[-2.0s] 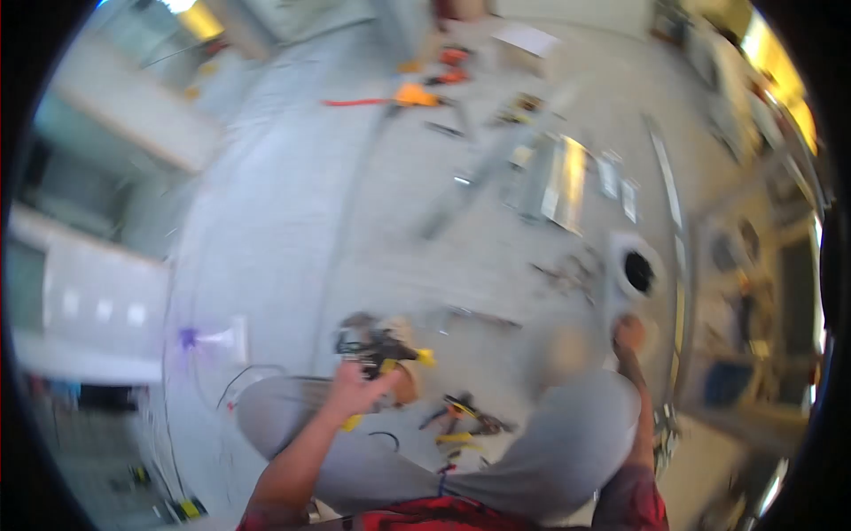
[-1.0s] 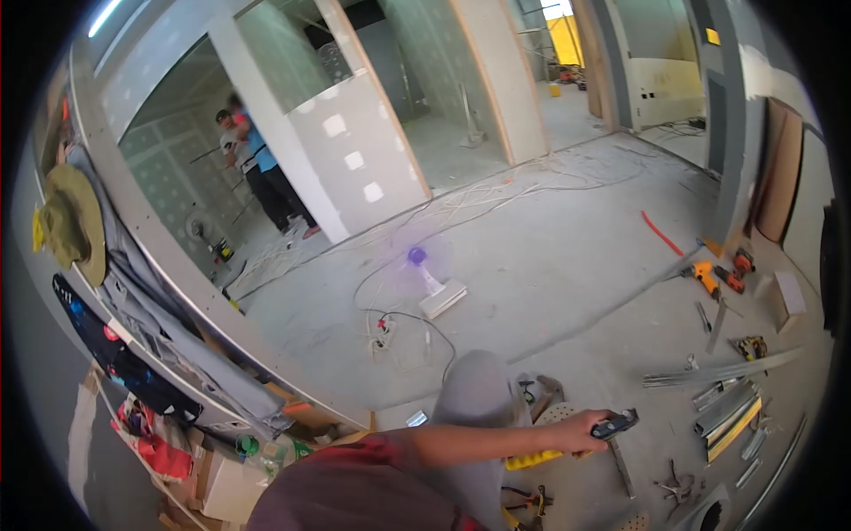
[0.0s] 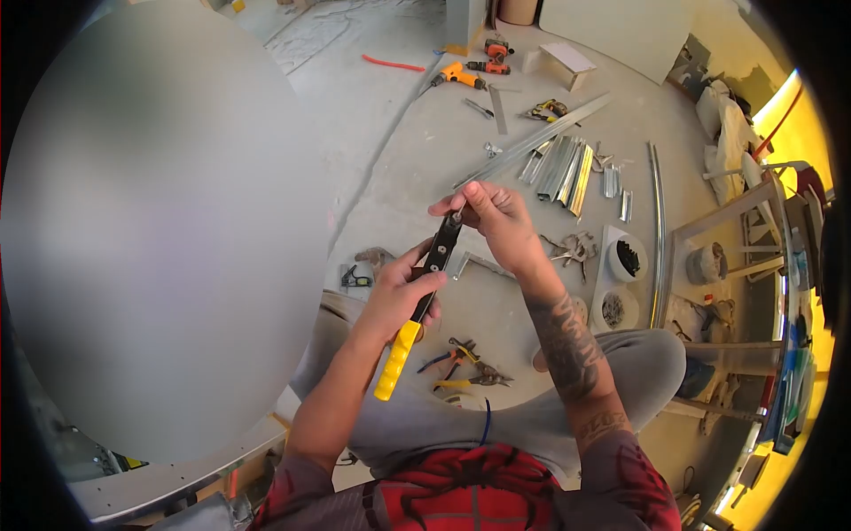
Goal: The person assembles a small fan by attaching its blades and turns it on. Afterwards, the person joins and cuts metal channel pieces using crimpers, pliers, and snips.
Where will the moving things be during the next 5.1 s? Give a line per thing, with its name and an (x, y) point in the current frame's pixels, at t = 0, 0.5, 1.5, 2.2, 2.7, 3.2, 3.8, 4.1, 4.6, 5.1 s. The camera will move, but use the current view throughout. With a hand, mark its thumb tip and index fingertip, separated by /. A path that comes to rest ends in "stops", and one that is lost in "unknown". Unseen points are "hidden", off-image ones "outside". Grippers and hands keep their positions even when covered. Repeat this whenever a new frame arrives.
yellow-handled hand riveter: (425, 285) (416, 274) (455, 280) (466, 281) (471, 282) (476, 283) (472, 295) (469, 288) (476, 290) (473, 283)
left hand: (444, 273)/(441, 242) (428, 261)/(434, 244) (455, 302)/(456, 295) (470, 287)/(467, 286) (476, 286)/(477, 293) (474, 303)/(471, 308) (472, 320)/(467, 319) (467, 308)/(464, 310) (472, 315)/(464, 307) (469, 304)/(467, 306)
right hand: (468, 180)/(452, 206) (442, 249)/(437, 203) (446, 259)/(455, 257) (457, 258)/(458, 266) (464, 265)/(461, 284) (471, 271)/(473, 277) (468, 286)/(470, 288) (474, 278)/(464, 282) (477, 273)/(467, 283) (484, 272)/(468, 282)

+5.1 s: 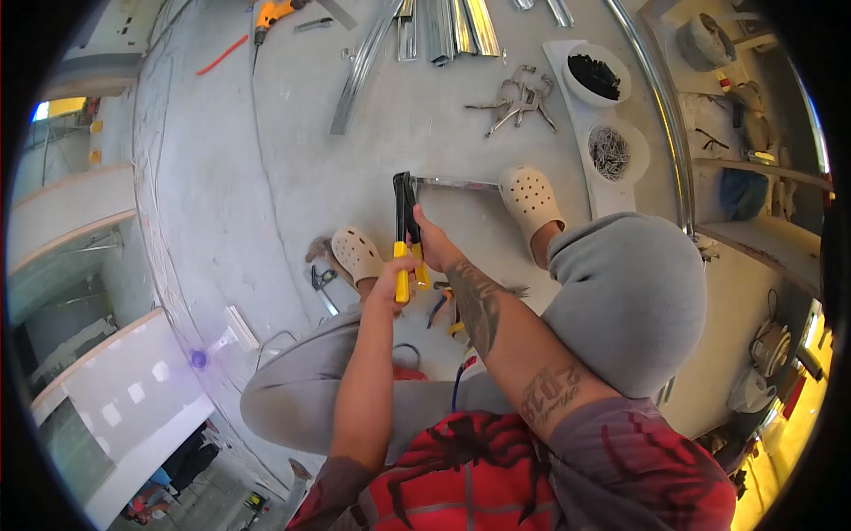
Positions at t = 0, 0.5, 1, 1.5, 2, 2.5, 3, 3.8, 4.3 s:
yellow-handled hand riveter: (404, 231) (403, 224) (412, 222) (370, 223) (337, 173) (311, 196) (262, 245) stops
left hand: (413, 259)/(417, 256) (410, 254)/(411, 248) (421, 252)/(420, 247) (384, 247)/(390, 252) (340, 212)/(329, 216) (264, 243)/(261, 218) unknown
right hand: (412, 207)/(404, 226) (418, 203)/(406, 224) (397, 223)/(405, 219) (360, 217)/(367, 220) (422, 165)/(427, 163) outside unknown

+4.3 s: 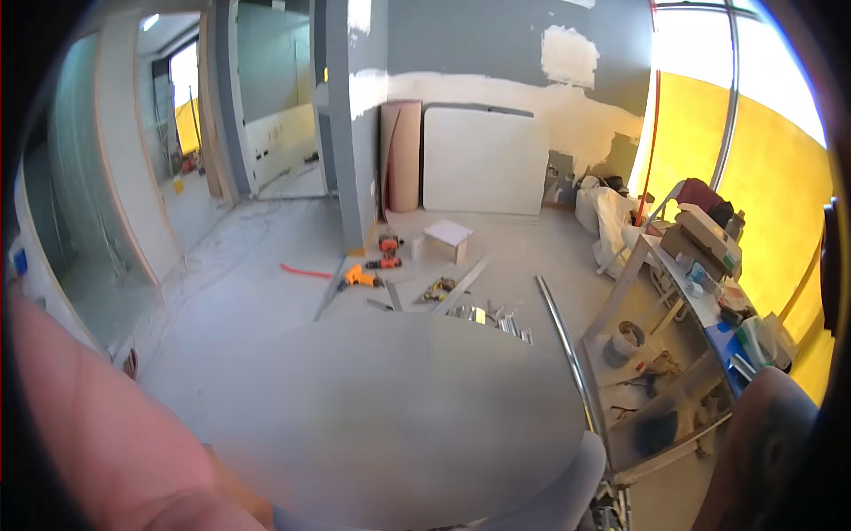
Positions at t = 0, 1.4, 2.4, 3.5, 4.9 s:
L-shaped metal channel piece: hidden (434, 435) (425, 367) (492, 319) (471, 308)
blue and orange pliers: (403, 512) (403, 512) (403, 512) (403, 512) (416, 385)
left hand: (242, 418)/(210, 295) (417, 444)/(404, 440) (401, 388)/(397, 379) (388, 466)/(384, 465) (416, 426)/(429, 409)
right hand: (629, 142)/(635, 108) (579, 283)/(599, 239) (469, 399)/(457, 384) (497, 352)/(487, 340) (472, 336)/(456, 333)

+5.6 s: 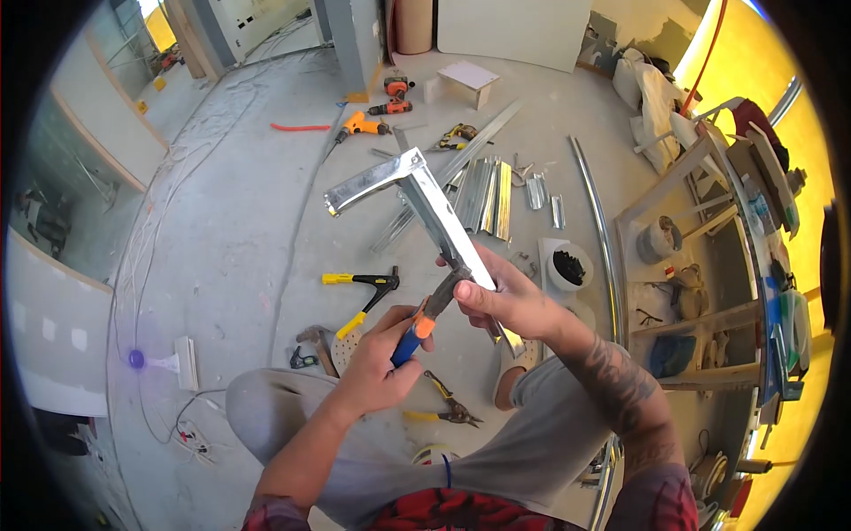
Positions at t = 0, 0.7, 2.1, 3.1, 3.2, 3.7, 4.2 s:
L-shaped metal channel piece: (441, 223) (448, 220) (457, 222) (466, 220) (466, 220) (455, 230) (505, 203)
left hand: (410, 357)/(431, 329) (430, 331)/(429, 306) (436, 337)/(431, 315) (430, 345)/(429, 315) (429, 345)/(431, 318) (421, 346)/(425, 321) (416, 352)/(432, 331)
right hand: (456, 284)/(442, 266) (448, 288)/(469, 257) (453, 292)/(473, 276) (456, 301)/(483, 270) (457, 301)/(482, 267) (458, 309)/(480, 266) (533, 276)/(480, 236)

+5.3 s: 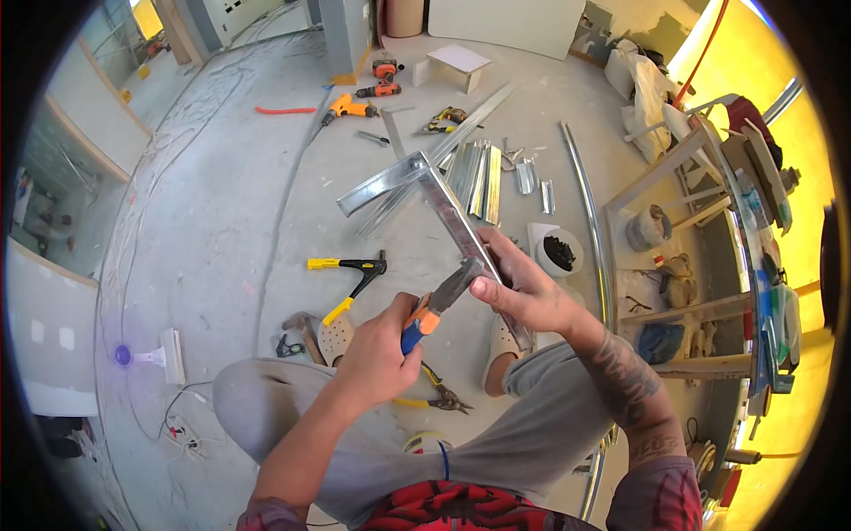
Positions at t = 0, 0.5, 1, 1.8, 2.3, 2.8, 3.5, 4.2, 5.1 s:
L-shaped metal channel piece: (455, 223) (477, 314) (404, 326) (487, 239) (482, 241) (477, 237) (476, 230) stops
blue and orange pliers: (427, 317) (321, 241) (316, 243) (432, 304) stops
left hand: (412, 340)/(419, 308) (348, 267)/(353, 252) (365, 250)/(362, 246) (413, 338)/(442, 306) (415, 338)/(446, 299) (411, 339)/(441, 304) (437, 321)/(438, 288) (423, 333)/(432, 286) (415, 339)/(431, 300)
right hand: (471, 284)/(468, 238) (498, 277)/(472, 285) (421, 325)/(405, 298) (495, 293)/(476, 259) (495, 282)/(485, 283) (493, 281)/(478, 280) (475, 277)/(482, 237) (468, 294)/(479, 242) (468, 291)/(489, 238)

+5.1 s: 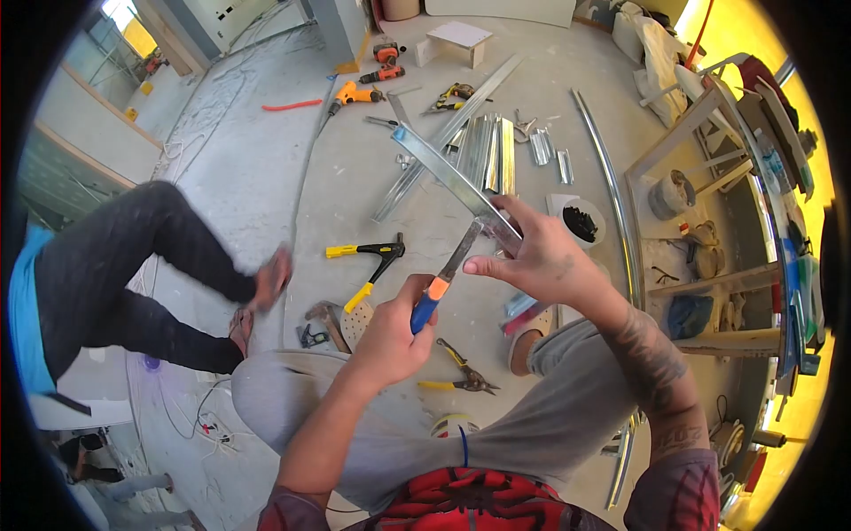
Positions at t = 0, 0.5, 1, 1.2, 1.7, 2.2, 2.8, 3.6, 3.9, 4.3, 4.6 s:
L-shaped metal channel piece: (472, 199) (469, 198) (461, 213) (474, 218) (522, 199) (555, 194) (642, 375) (685, 407) hidden hidden hidden
blue and orange pliers: (439, 285) (443, 289) (440, 287) (438, 296) (420, 308) (390, 283) (392, 294) (419, 306) (418, 314) (392, 305) (421, 312)
left hand: (421, 323)/(435, 281) (419, 324)/(433, 284) (421, 315)/(432, 279) (418, 330)/(434, 294) (406, 351)/(430, 319) (393, 326)/(408, 288) (393, 328)/(405, 296) (417, 342)/(427, 310) (413, 350)/(427, 319) (392, 341)/(407, 316) (426, 327)/(415, 323)
right hand: (466, 269)/(490, 212) (461, 287)/(488, 212) (461, 290)/(479, 222) (493, 216)/(477, 226) (554, 157)/(480, 206) (573, 148)/(538, 173) (643, 404)/(659, 394) (640, 415)/(651, 411) outside outside (482, 277)/(478, 239)

